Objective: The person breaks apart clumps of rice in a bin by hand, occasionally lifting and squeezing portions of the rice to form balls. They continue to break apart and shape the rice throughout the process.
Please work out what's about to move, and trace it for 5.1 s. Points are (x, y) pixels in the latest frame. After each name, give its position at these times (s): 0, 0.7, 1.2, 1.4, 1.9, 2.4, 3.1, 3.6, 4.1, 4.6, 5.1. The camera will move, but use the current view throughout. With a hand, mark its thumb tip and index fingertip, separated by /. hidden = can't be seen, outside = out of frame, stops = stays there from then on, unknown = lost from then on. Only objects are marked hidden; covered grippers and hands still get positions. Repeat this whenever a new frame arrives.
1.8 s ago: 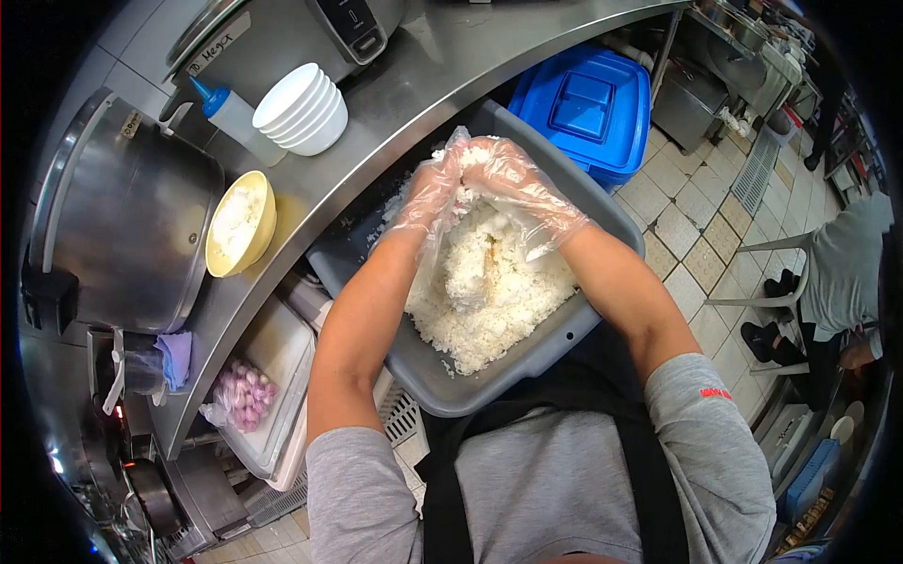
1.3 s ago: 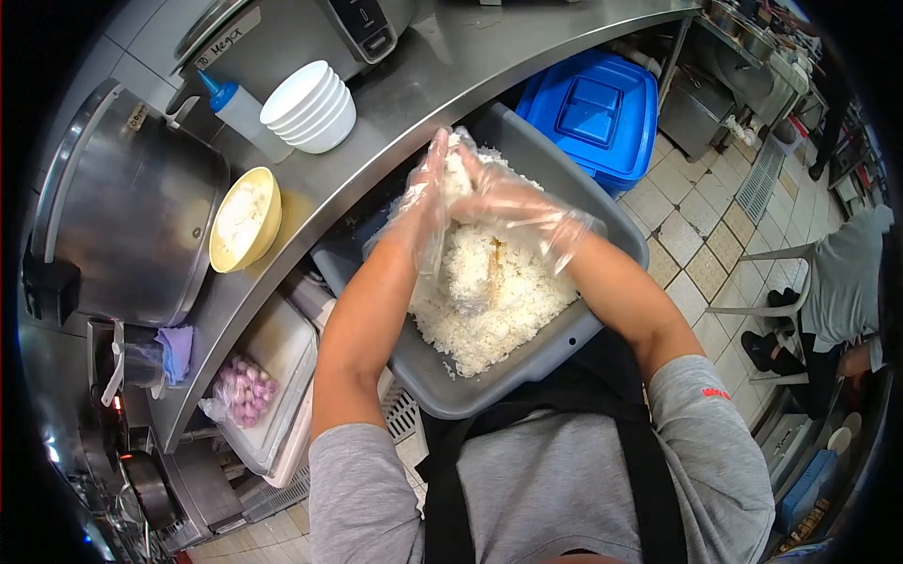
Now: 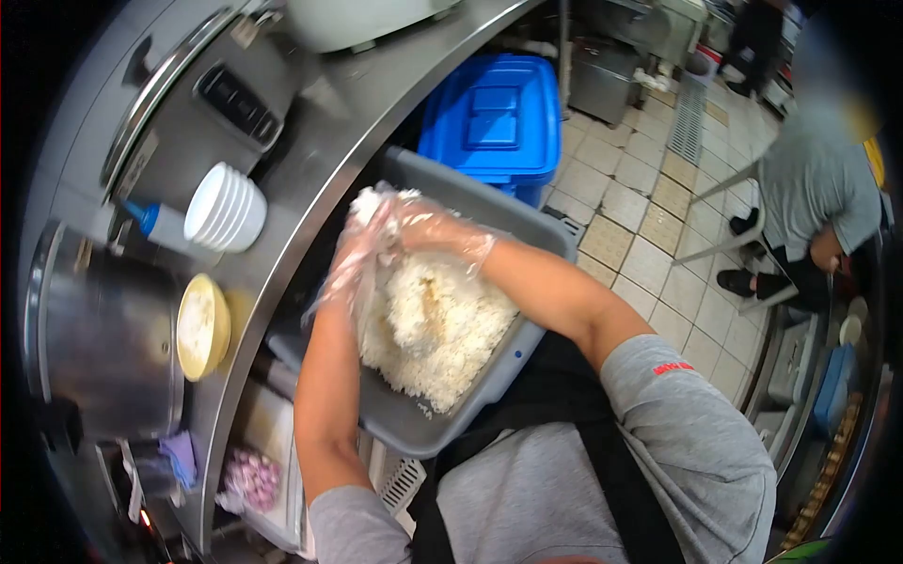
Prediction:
cooked white rice: (427, 310) (424, 306) (428, 305) (424, 306) (431, 310) (424, 302) (421, 296) (413, 298) (412, 303) (415, 322) (417, 310)
left hand: (386, 207)/(378, 204) (373, 216)/(373, 220) (381, 228)/(373, 217) (370, 231)/(367, 221) (421, 253)/(406, 226) (362, 266)/(354, 264) (408, 292)/(394, 266) (381, 258)/(379, 229) (392, 253)/(354, 218) (367, 232)/(372, 216) (372, 237)/(376, 232)
right hand: (390, 249)/(382, 210) (384, 229)/(387, 229) (399, 234)/(388, 221) (395, 230)/(392, 227) (407, 209)/(404, 199) (419, 217)/(417, 213) (388, 259)/(418, 250) (394, 269)/(358, 222) (378, 256)/(362, 222) (366, 257)/(358, 214) (379, 230)/(380, 214)

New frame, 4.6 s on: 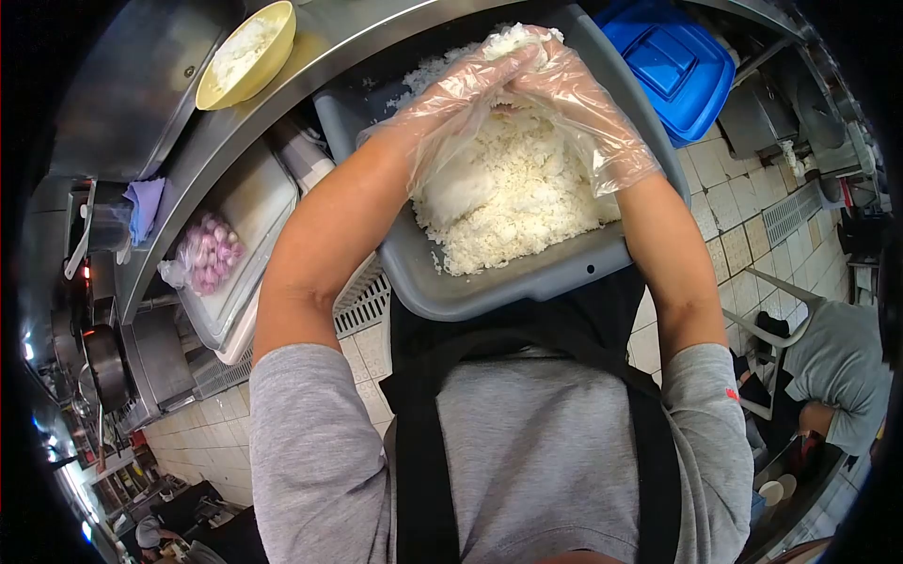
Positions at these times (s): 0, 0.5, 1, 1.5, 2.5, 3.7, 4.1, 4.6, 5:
cooked white rice: (508, 166) (513, 158) (499, 176) (501, 173) (505, 169) (513, 181) (504, 154) (496, 162) (507, 136)
left hand: (547, 41)/(544, 37) (529, 55)/(526, 58) (517, 43)/(518, 51) (532, 49)/(535, 78) (534, 46)/(533, 59) (554, 160)/(578, 161) (431, 88)/(425, 90) (448, 72)/(439, 55) (448, 72)/(457, 63)
right hand: (500, 71)/(513, 31) (532, 57)/(537, 46) (479, 109)/(496, 35) (506, 72)/(510, 57) (506, 92)/(512, 43) (547, 76)/(554, 51) (547, 84)/(550, 56) (486, 160)/(471, 137) (442, 199)/(415, 172)

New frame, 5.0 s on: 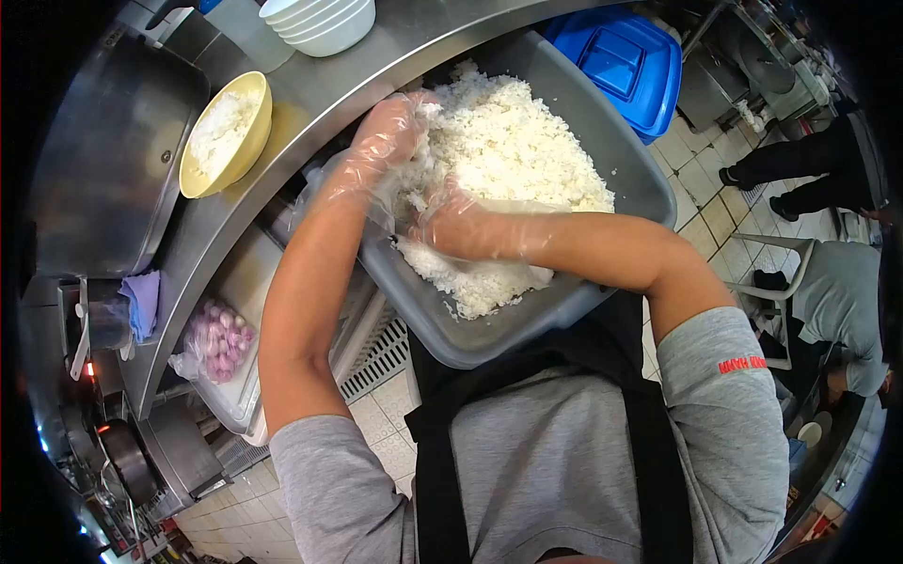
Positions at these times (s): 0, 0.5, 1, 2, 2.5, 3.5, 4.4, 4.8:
cooked white rice: (494, 176) (496, 197) (509, 198) (537, 205) (524, 202) (520, 204) (509, 202) (522, 204)
left hand: (428, 125)/(433, 113) (448, 87)/(442, 104) (516, 100)/(501, 82) (528, 85)/(516, 85) (508, 88)/(503, 87) (514, 93)/(508, 106) (479, 64)/(492, 99) (523, 81)/(519, 126)
right hand: (443, 249)/(412, 228) (498, 135)/(477, 130) (497, 125)/(488, 97) (507, 126)/(513, 107) (495, 109)/(503, 99) (481, 143)/(481, 106) (462, 145)/(489, 67) (499, 132)/(501, 122)

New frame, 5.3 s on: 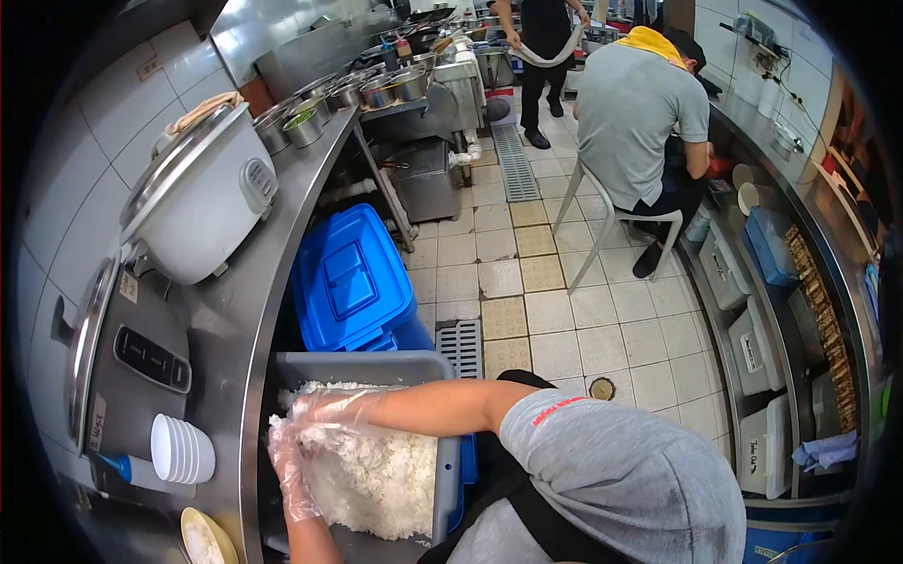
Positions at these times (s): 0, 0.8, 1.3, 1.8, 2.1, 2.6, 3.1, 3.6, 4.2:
left hand: (281, 420)/(292, 422) (299, 416)/(314, 416) (285, 424)/(292, 421) (297, 421)/(299, 415) (290, 423)/(288, 423) (281, 419)/(300, 424) (289, 414)/(308, 421) (305, 430)/(299, 421) (346, 437)/(344, 416)
right hand: (297, 429)/(297, 424) (312, 437)/(312, 428) (314, 450)/(281, 414) (304, 434)/(299, 430) (301, 421)/(297, 415) (320, 464)/(294, 445) (304, 431)/(306, 424) (314, 416)/(310, 414) (321, 399)/(308, 385)

